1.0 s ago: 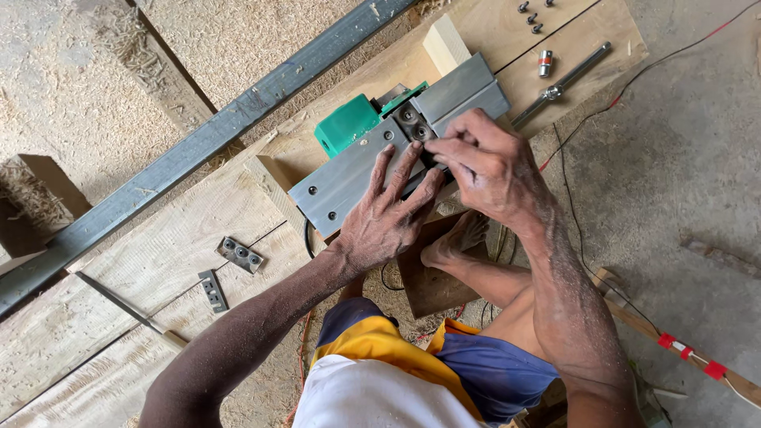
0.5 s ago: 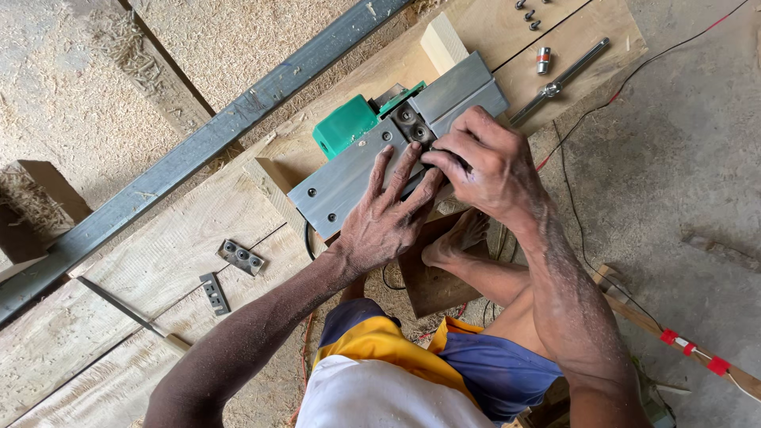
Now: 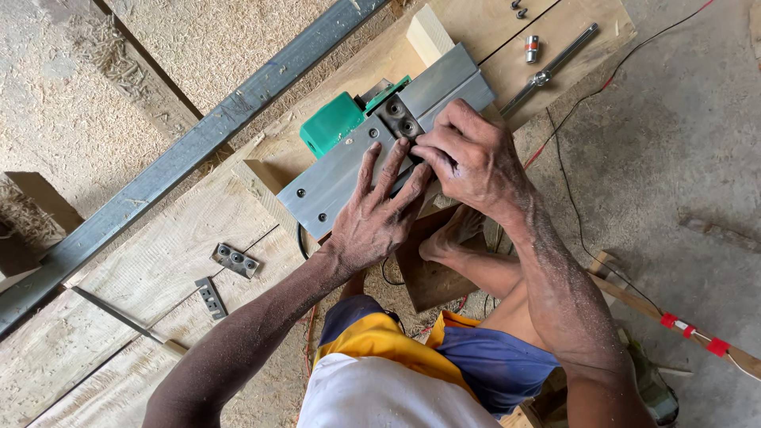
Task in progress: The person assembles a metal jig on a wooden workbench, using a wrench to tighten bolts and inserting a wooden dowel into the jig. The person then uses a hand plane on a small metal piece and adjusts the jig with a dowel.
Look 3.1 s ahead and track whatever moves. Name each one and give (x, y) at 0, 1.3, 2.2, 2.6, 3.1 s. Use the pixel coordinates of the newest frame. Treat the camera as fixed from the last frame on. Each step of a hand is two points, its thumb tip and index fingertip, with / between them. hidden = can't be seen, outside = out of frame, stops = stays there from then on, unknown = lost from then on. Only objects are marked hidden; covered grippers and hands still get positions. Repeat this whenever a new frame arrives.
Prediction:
small dark metal bolt: (416, 144) (416, 145) (416, 143) (494, 58) outside
right hand: (424, 152)/(423, 143) (424, 152)/(424, 138) (423, 151)/(424, 138) (441, 124)/(446, 119) outside

